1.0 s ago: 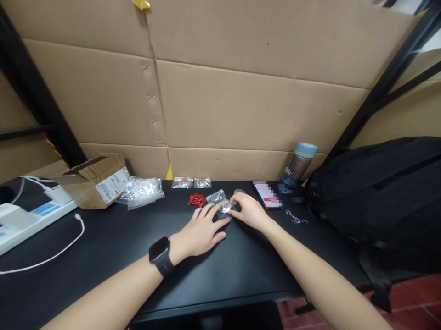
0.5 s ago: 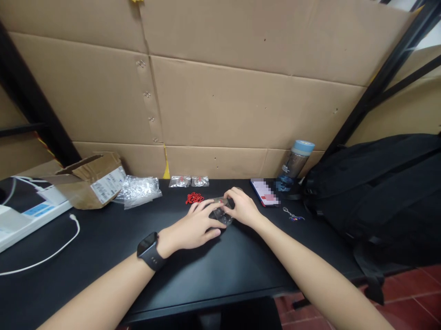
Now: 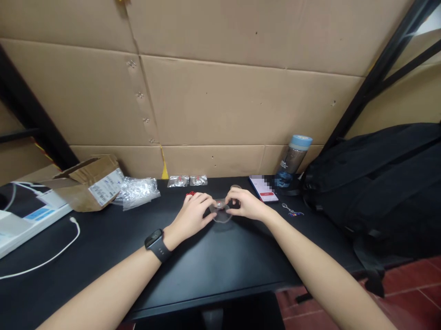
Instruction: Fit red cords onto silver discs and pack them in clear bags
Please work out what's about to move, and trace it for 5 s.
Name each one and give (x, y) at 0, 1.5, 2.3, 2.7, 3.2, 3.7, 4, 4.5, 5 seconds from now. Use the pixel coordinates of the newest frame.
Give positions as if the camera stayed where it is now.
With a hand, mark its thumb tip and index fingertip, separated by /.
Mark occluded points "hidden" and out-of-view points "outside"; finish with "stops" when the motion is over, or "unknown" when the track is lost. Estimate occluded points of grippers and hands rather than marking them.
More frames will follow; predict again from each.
clear bag with silver disc and red cord: (220, 210) (217, 205) (218, 181) stops
left hand: (213, 214)/(216, 208) (213, 210)/(216, 207) (177, 185)/(181, 183) (184, 197)/(186, 195) (196, 204)/(199, 201) (196, 202)/(192, 206) (191, 199)/(188, 205) (195, 202)/(188, 207) (185, 197)/(185, 200)
right hand: (229, 211)/(228, 206) (222, 207)/(218, 206) (224, 181)/(224, 181) (222, 179)/(224, 174) (236, 192)/(233, 183) (237, 195)/(234, 188) stops

